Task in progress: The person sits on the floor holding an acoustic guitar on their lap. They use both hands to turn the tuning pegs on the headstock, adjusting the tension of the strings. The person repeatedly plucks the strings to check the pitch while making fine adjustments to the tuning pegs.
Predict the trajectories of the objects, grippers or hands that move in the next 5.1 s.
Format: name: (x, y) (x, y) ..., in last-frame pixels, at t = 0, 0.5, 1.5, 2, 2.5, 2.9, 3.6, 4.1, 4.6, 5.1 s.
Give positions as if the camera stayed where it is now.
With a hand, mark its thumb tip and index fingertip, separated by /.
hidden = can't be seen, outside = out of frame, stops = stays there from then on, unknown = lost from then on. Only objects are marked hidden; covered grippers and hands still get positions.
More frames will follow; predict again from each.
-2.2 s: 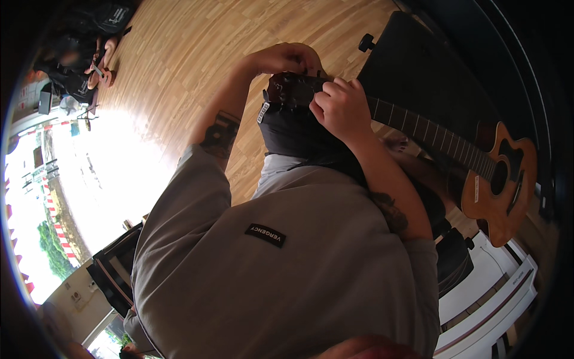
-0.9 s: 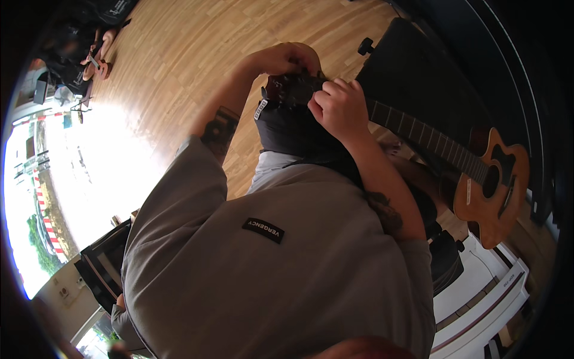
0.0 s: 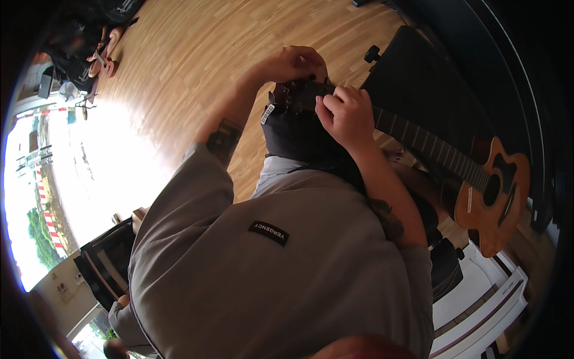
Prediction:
wooden acoustic guitar: (455, 161) (451, 156) (450, 159) (448, 156) (444, 153) stops
left hand: (312, 69)/(320, 64) (313, 93)/(318, 87) (304, 93)/(310, 88) (306, 96)/(311, 89) (303, 88)/(308, 79) (306, 89)/(306, 86) (304, 86)/(307, 79) (303, 83)/(305, 74) (303, 83)/(312, 78) (304, 85)/(311, 78)
right hand: (318, 101)/(330, 110) (317, 100)/(324, 102) (318, 100)/(324, 101) (315, 106)/(321, 106) (312, 98)/(321, 101) (314, 95)/(316, 88) (312, 99)/(306, 92) (313, 101)/(305, 89) (313, 102)/(307, 90) (315, 102)/(309, 93)

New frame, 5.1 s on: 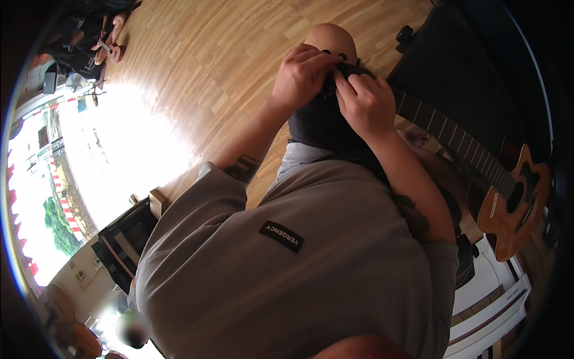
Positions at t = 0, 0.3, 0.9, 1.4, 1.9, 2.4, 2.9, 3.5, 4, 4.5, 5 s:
right hand: (342, 84)/(336, 74) (342, 80)/(336, 70) (343, 77)/(339, 65) (342, 76)/(339, 61) (342, 77)/(339, 64) (344, 85)/(342, 77) (344, 87)/(347, 83) (341, 75)/(344, 69) (345, 72)/(350, 74) (345, 71)/(348, 73) (341, 76)/(343, 74)

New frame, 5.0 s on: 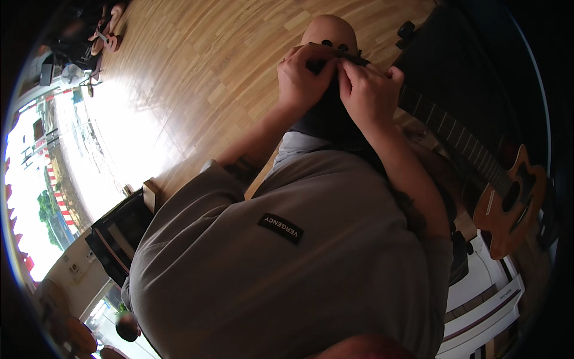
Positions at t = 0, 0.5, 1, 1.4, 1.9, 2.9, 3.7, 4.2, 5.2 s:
left hand: (335, 61)/(329, 50) (330, 58)/(326, 54) (329, 52)/(327, 45) (330, 52)/(330, 45) (332, 49)/(330, 43) (338, 49)/(340, 42) (326, 67)/(328, 54) (330, 65)/(333, 52) (328, 54)/(329, 52)

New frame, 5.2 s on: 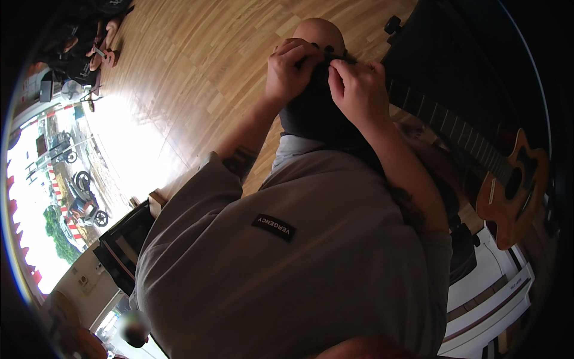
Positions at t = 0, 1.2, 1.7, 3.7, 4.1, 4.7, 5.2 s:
left hand: (318, 56)/(318, 55) (336, 48)/(337, 45) (338, 53)/(340, 50) (336, 49)/(341, 50) stops
right hand: (331, 70)/(333, 67) (335, 77)/(340, 77) (334, 76)/(339, 74) (339, 58)/(343, 56) (338, 60)/(338, 57) (332, 73)/(337, 73) (332, 73)/(339, 75)

